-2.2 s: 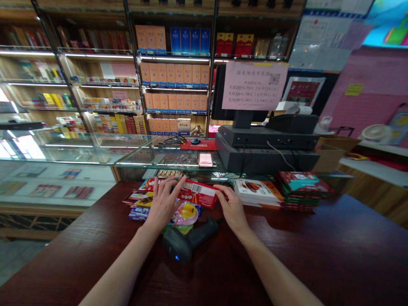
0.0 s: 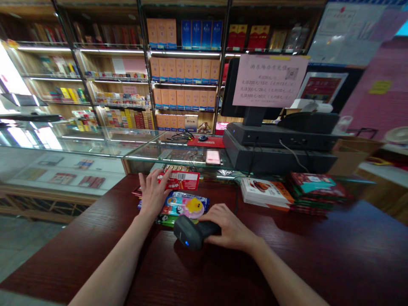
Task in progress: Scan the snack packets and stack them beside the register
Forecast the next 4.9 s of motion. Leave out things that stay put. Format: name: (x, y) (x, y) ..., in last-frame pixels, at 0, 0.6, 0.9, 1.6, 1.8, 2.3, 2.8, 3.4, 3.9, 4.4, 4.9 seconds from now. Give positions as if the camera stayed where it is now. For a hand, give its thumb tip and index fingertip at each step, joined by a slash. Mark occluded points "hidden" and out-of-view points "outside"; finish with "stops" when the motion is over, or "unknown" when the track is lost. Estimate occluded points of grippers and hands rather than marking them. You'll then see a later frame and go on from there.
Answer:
red snack packet: (180, 181) (180, 181) (180, 180) (180, 180) (180, 180) (180, 180) (184, 180) (196, 185) (196, 185) (198, 183) (200, 183)
black handheld barcode scanner: (195, 231) (202, 210) (203, 206) (199, 219) (196, 225) (193, 234) (197, 233) stops
left hand: (168, 187)/(169, 170) (167, 187)/(171, 169) (167, 187)/(170, 169) (167, 187)/(170, 169) (168, 187)/(170, 169) (168, 187)/(170, 168) (171, 187)/(172, 168) (179, 190)/(184, 172) (179, 189)/(183, 171) (182, 187)/(180, 172) (181, 185)/(179, 183)
right hand: (204, 242)/(197, 222) (208, 220)/(205, 203) (210, 216)/(208, 201) (206, 229)/(203, 210) (204, 235)/(197, 215) (201, 244)/(195, 223) (210, 214)/(205, 207) (213, 200)/(214, 183) (212, 201)/(213, 182) (213, 201)/(216, 181) (218, 195)/(217, 182)

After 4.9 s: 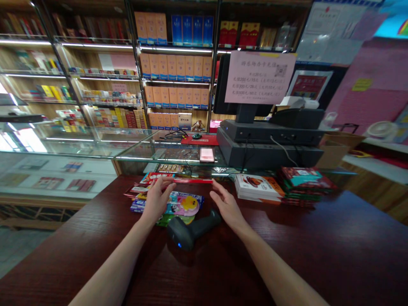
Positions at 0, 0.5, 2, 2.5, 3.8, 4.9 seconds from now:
red snack packet: (193, 181) (196, 181) (228, 178) (249, 182) (256, 180) (257, 179)
right hand: (212, 192)/(211, 180) (216, 191)/(213, 187) (253, 190)/(248, 187) (270, 194)/(263, 190) (263, 196)/(259, 185) (258, 194)/(257, 182)

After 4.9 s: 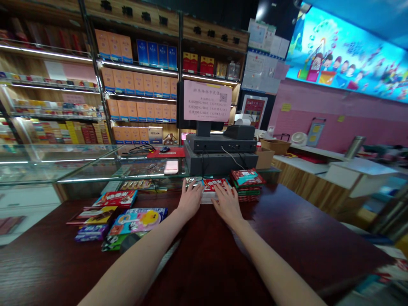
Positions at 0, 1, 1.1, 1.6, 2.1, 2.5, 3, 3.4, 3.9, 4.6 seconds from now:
red snack packet: (116, 199) (116, 199) (116, 199) (116, 199) (116, 199) (110, 198) (111, 198) (119, 199) (130, 199) (153, 196)
left hand: (200, 195)/(205, 188) (151, 193)/(157, 191) (146, 194)/(152, 192) (123, 198)/(131, 194) (111, 201)/(114, 197) (107, 201)/(107, 200) (105, 200)/(105, 202) (108, 199)/(111, 199) (118, 198)/(122, 199) (136, 198)/(142, 195)
right hand: (214, 197)/(213, 186) (177, 199)/(175, 189) (172, 199)/(170, 189) (152, 200)/(150, 192) (137, 202)/(136, 195) (130, 202)/(131, 199) (127, 205)/(129, 202) (135, 204)/(136, 203) (148, 202)/(147, 201) (171, 205)/(169, 197)

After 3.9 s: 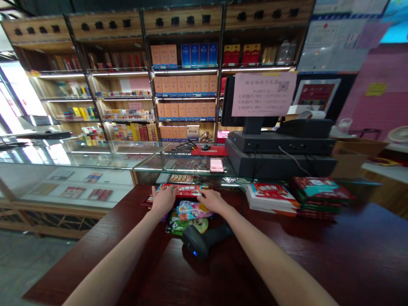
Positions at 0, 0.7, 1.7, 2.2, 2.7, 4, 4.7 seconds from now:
red snack packet: (187, 191) (208, 193) (217, 187) (217, 186) (218, 185) (219, 194) (219, 196)
left hand: (175, 189)/(177, 190) (190, 191)/(194, 189) (195, 201)/(195, 191) (194, 200)/(197, 194) (194, 199)/(199, 194) (199, 202)/(200, 186) (200, 203)/(200, 182)
right hand: (199, 196)/(197, 195) (220, 203)/(217, 195) (233, 202)/(227, 190) (234, 201)/(229, 191) (234, 201)/(229, 192) (238, 195)/(234, 195) (236, 194)/(233, 196)

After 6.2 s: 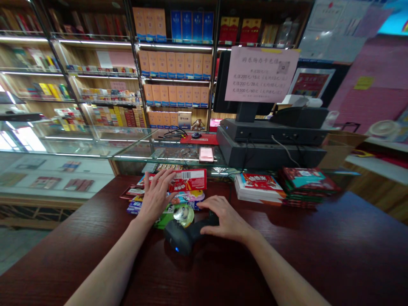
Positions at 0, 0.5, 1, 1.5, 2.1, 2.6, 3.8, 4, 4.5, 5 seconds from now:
red snack packet: (187, 180) (182, 178) (181, 178) (180, 178) (179, 178) (180, 178) (180, 179) (181, 179) (186, 182) (192, 187)
black handheld barcode scanner: (187, 235) (187, 235) (186, 235) (190, 221) (197, 202) (198, 202) (189, 236) stops
right hand: (200, 233)/(197, 207) (198, 245)/(196, 221) (196, 246)/(190, 226) (196, 233)/(193, 210) (202, 215)/(201, 198) (202, 215)/(202, 198) (199, 248)/(195, 226) (197, 246)/(196, 225) (209, 202)/(206, 191) (210, 201)/(211, 182)

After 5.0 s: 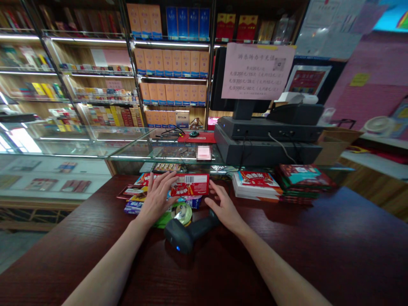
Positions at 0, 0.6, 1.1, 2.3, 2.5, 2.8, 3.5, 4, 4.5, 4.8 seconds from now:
red snack packet: (189, 185) (190, 186) (190, 186) (190, 182) (190, 182) (192, 180) (193, 181) (196, 181) (198, 180) (198, 178)
left hand: (176, 195)/(178, 178) (176, 196)/(179, 178) (176, 195)/(180, 175) (175, 191)/(172, 174) (176, 190)/(173, 173) (176, 188)/(173, 174) (174, 184)/(173, 184) (177, 188)/(174, 190) (178, 189)/(176, 183) (179, 189)/(178, 182)
right hand: (207, 199)/(209, 180) (208, 195)/(207, 182) (207, 197)/(207, 182) (207, 196)/(208, 179) (208, 195)/(209, 179) (209, 194)/(209, 180) (212, 191)/(213, 181) (214, 190)/(216, 187) (216, 191)/(217, 184) (218, 189)/(218, 185)

